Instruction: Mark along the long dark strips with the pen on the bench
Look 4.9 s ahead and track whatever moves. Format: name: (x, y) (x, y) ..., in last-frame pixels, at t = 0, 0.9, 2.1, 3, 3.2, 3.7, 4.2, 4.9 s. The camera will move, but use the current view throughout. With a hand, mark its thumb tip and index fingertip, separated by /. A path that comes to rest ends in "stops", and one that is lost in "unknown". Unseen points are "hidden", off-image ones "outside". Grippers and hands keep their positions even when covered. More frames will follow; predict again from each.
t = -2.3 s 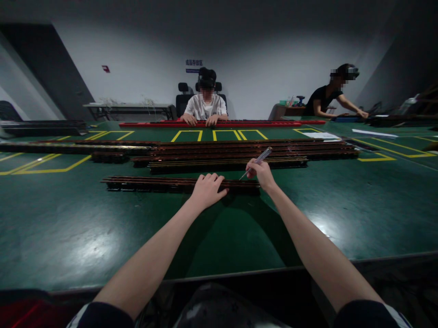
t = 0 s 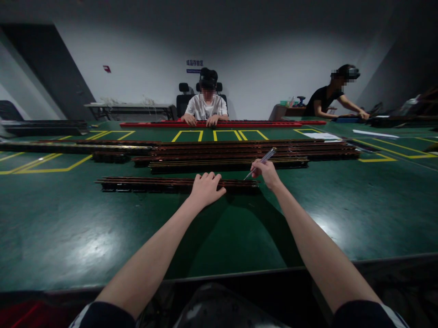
silver-grey marking pen: (263, 161) (269, 160) (273, 159) (266, 159) (254, 167) (227, 187) (188, 202) (76, 239)
bundle of long dark strips: (178, 185) (178, 185) (178, 185) (178, 184) (176, 184) (146, 190) (64, 209) outside
left hand: (225, 187)/(221, 179) (225, 187)/(221, 178) (225, 187)/(221, 180) (225, 187)/(221, 179) (224, 186)/(219, 180) (201, 188)/(197, 181) (150, 204)/(153, 192) (16, 244)/(44, 225)
right hand: (251, 164)/(253, 169) (259, 163)/(259, 168) (265, 162)/(266, 167) (252, 158)/(252, 162) (242, 166)/(240, 168) (222, 187)/(221, 186) (183, 201)/(181, 203) (72, 235)/(63, 236)

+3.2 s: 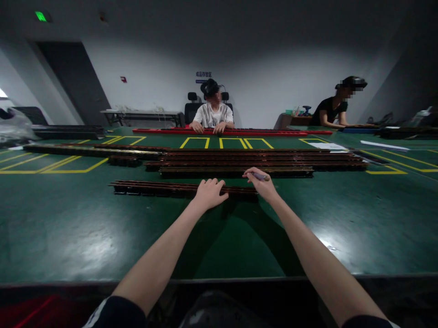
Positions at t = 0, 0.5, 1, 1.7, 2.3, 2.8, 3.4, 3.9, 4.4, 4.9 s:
silver-grey marking pen: (259, 176) (233, 194) (196, 207) (95, 236) (92, 238) (161, 201) (244, 179) (254, 179) (255, 175) (249, 183)
bundle of long dark strips: (185, 190) (159, 193) (93, 208) outside outside (14, 248) stops
bundle of long dark strips: (236, 172) (236, 172) (236, 172) (236, 172) (236, 172) (236, 172) (236, 172) (247, 182) (276, 193) (290, 196)
left hand: (229, 192)/(224, 186) (207, 193)/(203, 187) (160, 207)/(163, 196) (43, 237)/(66, 222) outside/(3, 229) (63, 198)/(80, 187) (199, 178)/(199, 166) (211, 180)/(206, 176) (228, 191)/(227, 184) (216, 177)/(213, 181)
right hand: (247, 174)/(245, 176) (227, 193)/(226, 193) (190, 205)/(189, 207) (91, 232)/(84, 233) (84, 238)/(82, 229) (158, 200)/(157, 198) (241, 178)/(241, 173) (252, 174)/(253, 174) (251, 172)/(252, 173) (248, 183)/(248, 184)

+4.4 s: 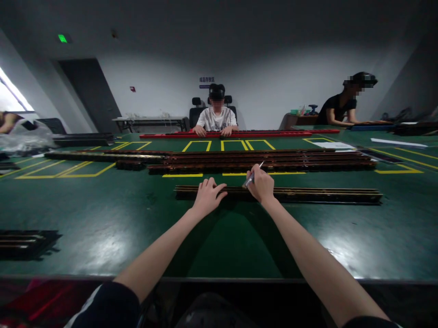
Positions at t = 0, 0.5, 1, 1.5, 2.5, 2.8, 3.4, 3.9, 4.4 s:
silver-grey marking pen: (252, 177) (246, 184) (247, 185) (250, 186) (250, 182) (231, 190) (229, 177) (225, 177) (215, 177)
bundle of long dark strips: (275, 194) (289, 197) (291, 197) (291, 196) (289, 196) (290, 195) (285, 187) stops
left hand: (226, 192)/(224, 186) (212, 178)/(211, 183) (195, 183)/(198, 192) (195, 184)/(198, 193) (195, 183)/(200, 190) (198, 185)/(202, 191) (198, 179)/(202, 185) (193, 175)/(198, 181) (194, 178)/(200, 182)
right hand: (248, 173)/(249, 175) (246, 184)/(245, 185) (247, 185)/(245, 187) (247, 183)/(247, 186) (243, 171)/(239, 172) (217, 180)/(215, 181) (216, 171)/(215, 177) (213, 169)/(212, 177) (198, 176)/(201, 183)

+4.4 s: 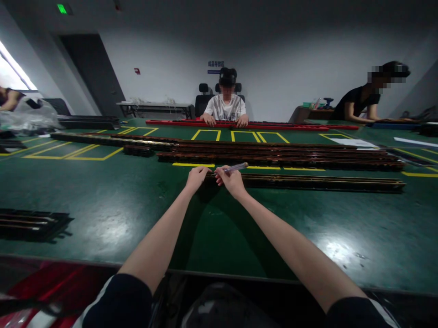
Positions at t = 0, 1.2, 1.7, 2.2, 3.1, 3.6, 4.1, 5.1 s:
silver-grey marking pen: (231, 169) (230, 171) (231, 169) (233, 169) (235, 168) (234, 166) (239, 168) (244, 167)
right hand: (214, 167)/(216, 174) (215, 173)/(218, 176) (218, 172)/(219, 176) (217, 171)/(220, 175) (219, 170)/(222, 173) (218, 169)/(222, 175) (224, 169)/(226, 175) (230, 167)/(230, 175)

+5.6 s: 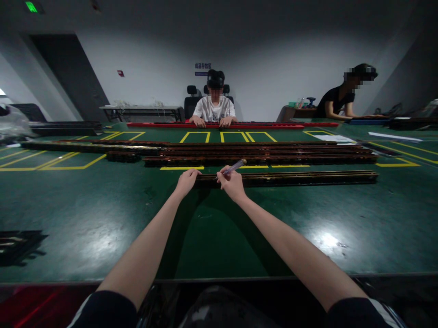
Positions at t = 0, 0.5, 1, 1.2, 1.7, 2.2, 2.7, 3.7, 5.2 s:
silver-grey marking pen: (232, 168) (237, 166) (234, 167) (234, 166) (236, 166) (239, 166) (242, 168) (245, 167) (249, 167)
left hand: (196, 171)/(202, 176) (196, 171)/(202, 176) (196, 171)/(202, 176) (197, 171)/(202, 176) (204, 172)/(208, 176) (214, 181)/(216, 174) stops
right hand: (216, 172)/(219, 177) (222, 166)/(223, 174) (219, 167)/(221, 175) (219, 167)/(221, 175) (221, 168)/(222, 174) (222, 168)/(225, 175) (225, 169)/(227, 176) (230, 167)/(232, 175) (234, 166)/(235, 174)

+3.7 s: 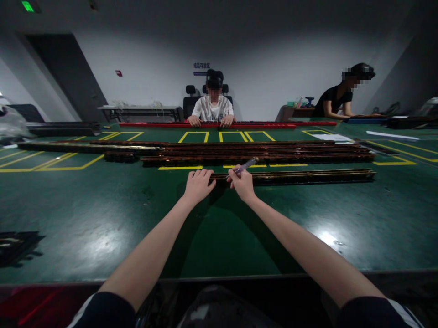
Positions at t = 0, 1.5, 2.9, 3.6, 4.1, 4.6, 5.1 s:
left hand: (215, 179)/(214, 174) (214, 179)/(214, 175) (207, 180)/(216, 175) (205, 180)/(215, 175) (205, 180)/(216, 174) (206, 180)/(216, 174) (209, 180)/(216, 174)

